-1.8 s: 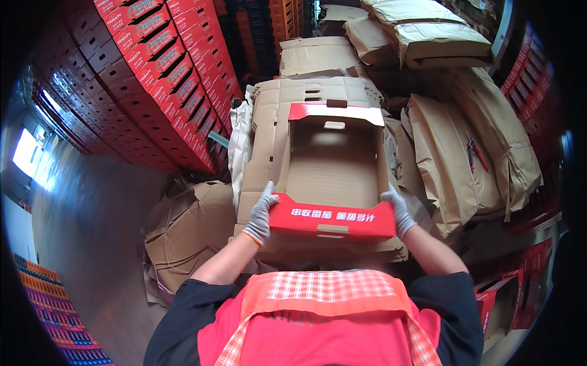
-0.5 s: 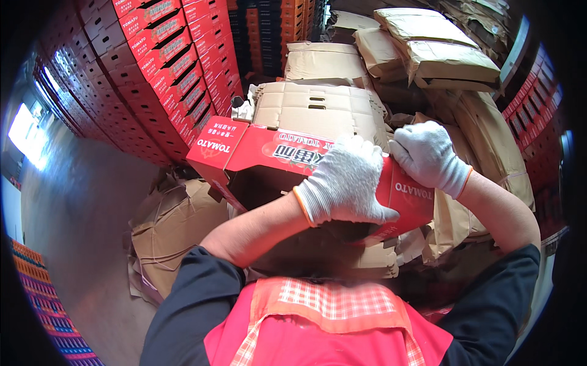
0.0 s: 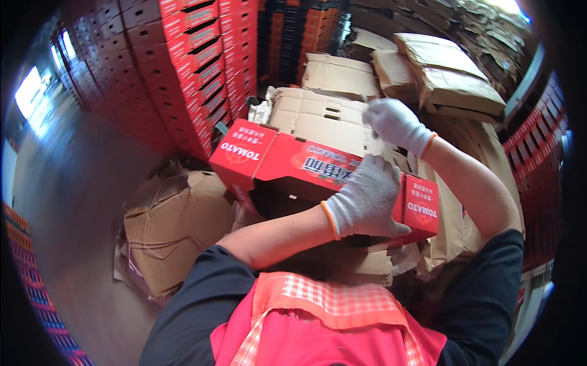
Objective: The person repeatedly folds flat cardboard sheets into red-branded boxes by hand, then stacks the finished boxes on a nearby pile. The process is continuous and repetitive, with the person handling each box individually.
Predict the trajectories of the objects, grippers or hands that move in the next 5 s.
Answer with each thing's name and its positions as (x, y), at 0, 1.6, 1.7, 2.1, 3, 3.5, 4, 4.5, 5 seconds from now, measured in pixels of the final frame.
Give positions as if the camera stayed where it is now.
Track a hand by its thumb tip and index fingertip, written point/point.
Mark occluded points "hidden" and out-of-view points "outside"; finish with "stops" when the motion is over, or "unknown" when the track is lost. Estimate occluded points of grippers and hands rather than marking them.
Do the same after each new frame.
red tomato box: (321, 183) (354, 167) (354, 168) (419, 171) (375, 162) (316, 177) (489, 286) (475, 355) (476, 355)
left hand: (400, 226)/(386, 181) (319, 250)/(322, 185) (334, 248)/(343, 187) (419, 243)/(435, 186) (361, 234)/(362, 183) (258, 226)/(256, 208) (377, 319)/(390, 315) outside (444, 355)/(459, 346)
right hand: (360, 123)/(369, 124) (385, 196)/(377, 191) (373, 209)/(366, 205) (459, 183)/(457, 169) (357, 145)/(351, 132) (305, 240)/(312, 205) (439, 333)/(478, 309) outside/(474, 364) outside

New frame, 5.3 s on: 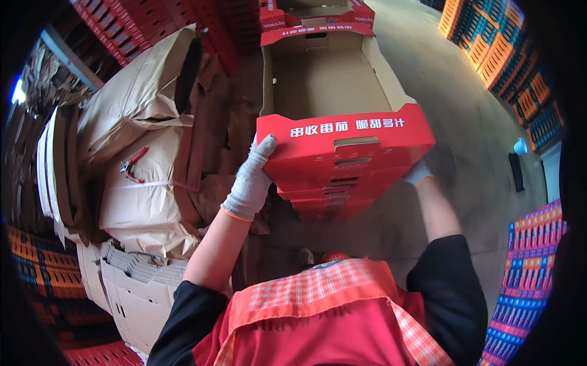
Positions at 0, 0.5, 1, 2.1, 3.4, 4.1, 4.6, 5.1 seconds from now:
red tomato box: (338, 101) (342, 110) (354, 113) (319, 79) (327, 52) (303, 28) (310, 36) (298, 28)
stack of red tomato boxes: (335, 188) (331, 194) (310, 180) (328, 150) (343, 84) (328, 70) (337, 77) (322, 70)
stack of red tomato boxes: (316, 14) (316, 14) (316, 14) (316, 14) outside outside outside outside
left hand: (260, 136)/(277, 130) (263, 145)/(279, 143) (256, 83)/(268, 92) (243, 94)/(252, 99) (305, 55)/(298, 63) (282, 29)/(284, 36) (294, 34)/(293, 40) (277, 32)/(279, 38)
right hand: (400, 138)/(398, 139) (383, 155)/(382, 156) (353, 193)/(349, 195) (367, 161)/(370, 154) (377, 100)/(374, 95) (355, 70)/(354, 69) (364, 75)/(362, 78) (346, 65)/(342, 65)

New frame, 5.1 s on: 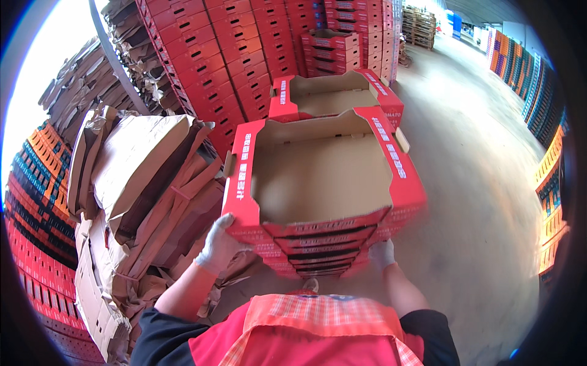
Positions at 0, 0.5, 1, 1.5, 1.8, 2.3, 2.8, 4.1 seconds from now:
red tomato box: (321, 174) (314, 116) (316, 135) (296, 98) (287, 83) (293, 98) (279, 93) (276, 91)
stack of red tomato boxes: (319, 247) (316, 186) (321, 181) (306, 148) (293, 131) (289, 132) (276, 128) (254, 113)
stack of red tomato boxes: (335, 99) (319, 66) (315, 61) (310, 52) (308, 47) (301, 49) (308, 48) (307, 51)
left hand: (227, 215)/(246, 210) (248, 140)/(258, 142) (246, 149)/(257, 154) (237, 109)/(244, 112) (236, 85)/(241, 89) (234, 95)/(239, 99) (227, 85)/(232, 92) (224, 81)/(226, 82)
right hand: (373, 237)/(370, 234) (365, 180)/(364, 176) (365, 196)/(363, 188) (343, 158)/(344, 153) (326, 140)/(329, 134) (331, 163)/(330, 161) (311, 156)/(318, 150) (312, 132)/(312, 136)

